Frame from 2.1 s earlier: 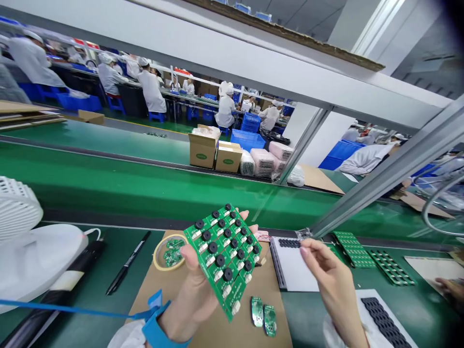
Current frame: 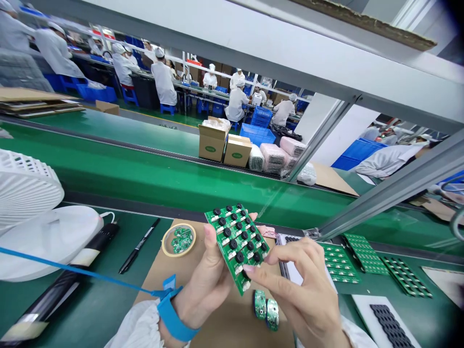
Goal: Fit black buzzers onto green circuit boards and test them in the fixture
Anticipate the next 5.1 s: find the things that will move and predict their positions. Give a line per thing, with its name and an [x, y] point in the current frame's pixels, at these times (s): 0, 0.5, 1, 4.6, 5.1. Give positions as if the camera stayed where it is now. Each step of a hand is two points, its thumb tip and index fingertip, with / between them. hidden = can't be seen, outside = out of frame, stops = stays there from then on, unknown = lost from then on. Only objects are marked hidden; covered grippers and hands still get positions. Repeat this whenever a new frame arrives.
green circuit board panel: [238, 244] [231, 258] [292, 284] [409, 332] [409, 332]
white foam tray with many buzzers: [386, 324] [386, 324] [386, 324] [288, 305] [290, 299]
white foam tray with one row of buzzers: [291, 249] [291, 249] [291, 249] [291, 249] [333, 259]
round black buzzer: [246, 272] [226, 297] hidden hidden hidden
left hand: [206, 217]/[256, 216] [199, 232]/[233, 219] unknown
right hand: [267, 269]/[246, 269] [286, 248]/[279, 256] [354, 313]/[346, 326] [320, 275]/[307, 270] [318, 262]/[327, 259]

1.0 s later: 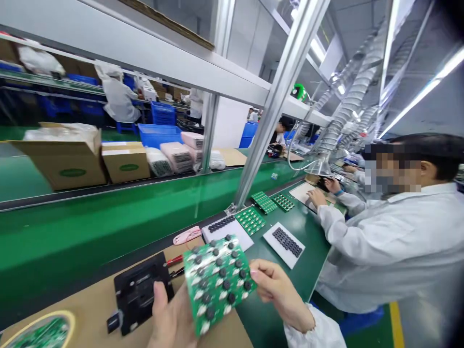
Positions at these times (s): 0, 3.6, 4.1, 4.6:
green circuit board panel: [218, 280] [289, 245] stops
white foam tray with many buzzers: [284, 244] [224, 298] [226, 289] [228, 282]
white foam tray with one row of buzzers: [228, 232] [228, 232] [227, 238] [253, 216]
right hand: [252, 271]/[255, 281] [231, 256]/[226, 256] [238, 239]/[243, 232] [268, 212]/[268, 214]

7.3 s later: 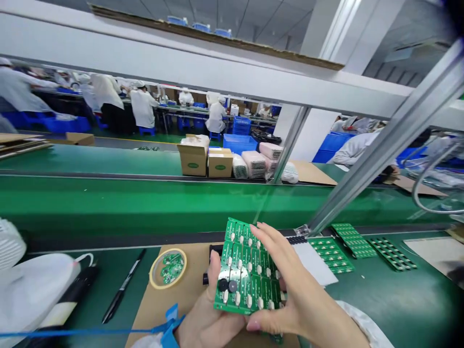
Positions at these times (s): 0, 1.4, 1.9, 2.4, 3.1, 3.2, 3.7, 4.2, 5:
green circuit board panel: [250, 271] [226, 251] [224, 248] [220, 242] [225, 246] [226, 246] [215, 243] [227, 249] [231, 255]
round black buzzer: [233, 286] [227, 281] [227, 282] [231, 283] [215, 266] [216, 266] [203, 256] [210, 265] [224, 285]
round black buzzer: hidden hidden hidden hidden hidden hidden hidden [280, 240] [235, 277]
left hand: [221, 247]/[244, 242] [200, 250]/[235, 228] [204, 257]/[225, 224] [210, 265]/[210, 216] [193, 233]/[242, 227] [195, 234]/[246, 232] [194, 223]/[234, 217] [198, 229]/[245, 230] [203, 246]/[243, 234]
right hand: [246, 334]/[254, 233] [231, 284]/[227, 281] [233, 283]/[228, 287] [238, 283]/[237, 284] [238, 284]/[222, 266] [232, 290]/[217, 270] [291, 235]/[289, 240] [282, 241]/[284, 244] [244, 277]/[239, 275]

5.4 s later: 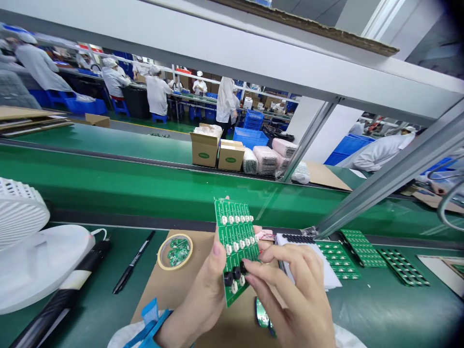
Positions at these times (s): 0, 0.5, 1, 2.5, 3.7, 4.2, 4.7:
green circuit board panel: [236, 246] [230, 236] [234, 237] [239, 254] [234, 246] [243, 250] [242, 247]
round black buzzer: [236, 274] [226, 255] [229, 255] [240, 285] [236, 271] [239, 273] [232, 265]
round black buzzer: [244, 267] [235, 253] [238, 253] [248, 277] [244, 266] [248, 271] [242, 266]
left hand: [222, 234]/[251, 221] [216, 218]/[236, 208] [221, 214]/[243, 208] [225, 246]/[255, 221] [216, 232]/[248, 221] [226, 230]/[256, 228] [220, 225]/[252, 225]
right hand: [259, 271]/[247, 266] [294, 280]/[287, 248] [304, 283]/[299, 270] [260, 269]/[257, 269] [267, 277]/[253, 260] [270, 269]/[260, 266] [269, 291]/[254, 272]

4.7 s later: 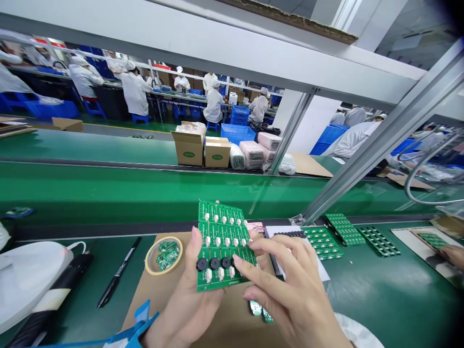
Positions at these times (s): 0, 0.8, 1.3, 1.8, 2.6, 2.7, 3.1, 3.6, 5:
green circuit board panel: [225, 244] [217, 239] [223, 245] [220, 252] [228, 249] [229, 249] [228, 245] [219, 243] [222, 247]
round black buzzer: [215, 263] [205, 254] [214, 266] [221, 281] [219, 273] [219, 272] [215, 263] [208, 260] [213, 271]
round black buzzer: [225, 262] [217, 253] [225, 263] [230, 272] [230, 271] [230, 271] [227, 263] [220, 259] [225, 267]
round black buzzer: [235, 261] [228, 252] [235, 260] [238, 265] [239, 269] [239, 270] [237, 263] [231, 259] [235, 263]
round black buzzer: hidden [276, 234] [269, 235] [246, 257] [247, 266] [248, 268] [246, 263] [241, 258] [244, 260]
round black buzzer: hidden hidden hidden hidden hidden hidden hidden [280, 233] [252, 256]
left hand: [201, 224]/[235, 221] [193, 218]/[227, 210] [198, 225]/[232, 213] [199, 241]/[225, 214] [210, 229]/[242, 224] [211, 227]/[244, 225] [205, 220]/[235, 219] [193, 220]/[229, 211] [202, 226]/[232, 213]
right hand: [250, 283]/[236, 266] [280, 236]/[276, 234] [270, 235]/[269, 237] [250, 258]/[246, 256] [255, 267]/[247, 268] [256, 268]/[248, 269] [275, 266]/[251, 260] [283, 235]/[279, 232] [255, 258]/[253, 256]

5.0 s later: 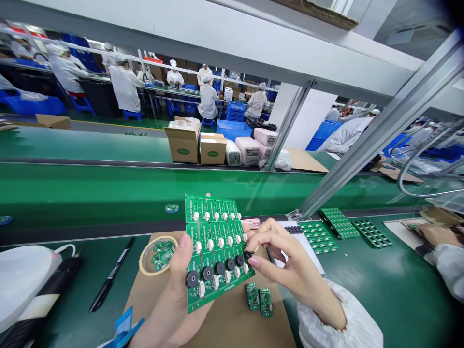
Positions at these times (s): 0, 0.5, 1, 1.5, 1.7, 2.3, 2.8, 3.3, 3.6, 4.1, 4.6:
green circuit board panel: [216, 247] [220, 244] [292, 298] [333, 304] [333, 299] [324, 281] [314, 300] stops
round black buzzer: [207, 274] [208, 264] [271, 303] [314, 292] [315, 294] hidden hidden hidden hidden hidden hidden
round black buzzer: [220, 269] [221, 263] [279, 312] [318, 302] [319, 303] hidden hidden hidden hidden hidden hidden
round black buzzer: [231, 264] [231, 262] [289, 323] [323, 312] [324, 314] hidden hidden hidden hidden hidden hidden
round black buzzer: [239, 260] [241, 260] [299, 334] [328, 324] hidden hidden hidden hidden hidden hidden hidden
round black buzzer: [248, 255] [249, 259] [309, 345] hidden hidden hidden hidden hidden hidden hidden hidden
small blue LCD module: [172, 208] [172, 208] [172, 208] [211, 207] [218, 207] [207, 277] [210, 289] [233, 309] [208, 289] [210, 266] [218, 261]
left hand: [194, 226]/[227, 211] [201, 220]/[232, 220] [265, 258]/[293, 265] [223, 205]/[223, 197] [221, 210]/[219, 203] [200, 272]/[200, 254] [201, 283]/[201, 268] [224, 296]/[224, 278] [212, 270]/[213, 262] [215, 242]/[212, 234] [217, 240]/[213, 233]
right hand: [251, 257]/[249, 255] [264, 269]/[249, 260] [314, 271]/[300, 280] [360, 312]/[353, 311] [356, 306]/[351, 305] [337, 279]/[337, 275] [346, 301]/[347, 299] [234, 327]/[230, 295] [216, 287]/[212, 265] [217, 264]/[222, 237] [219, 261]/[226, 231]

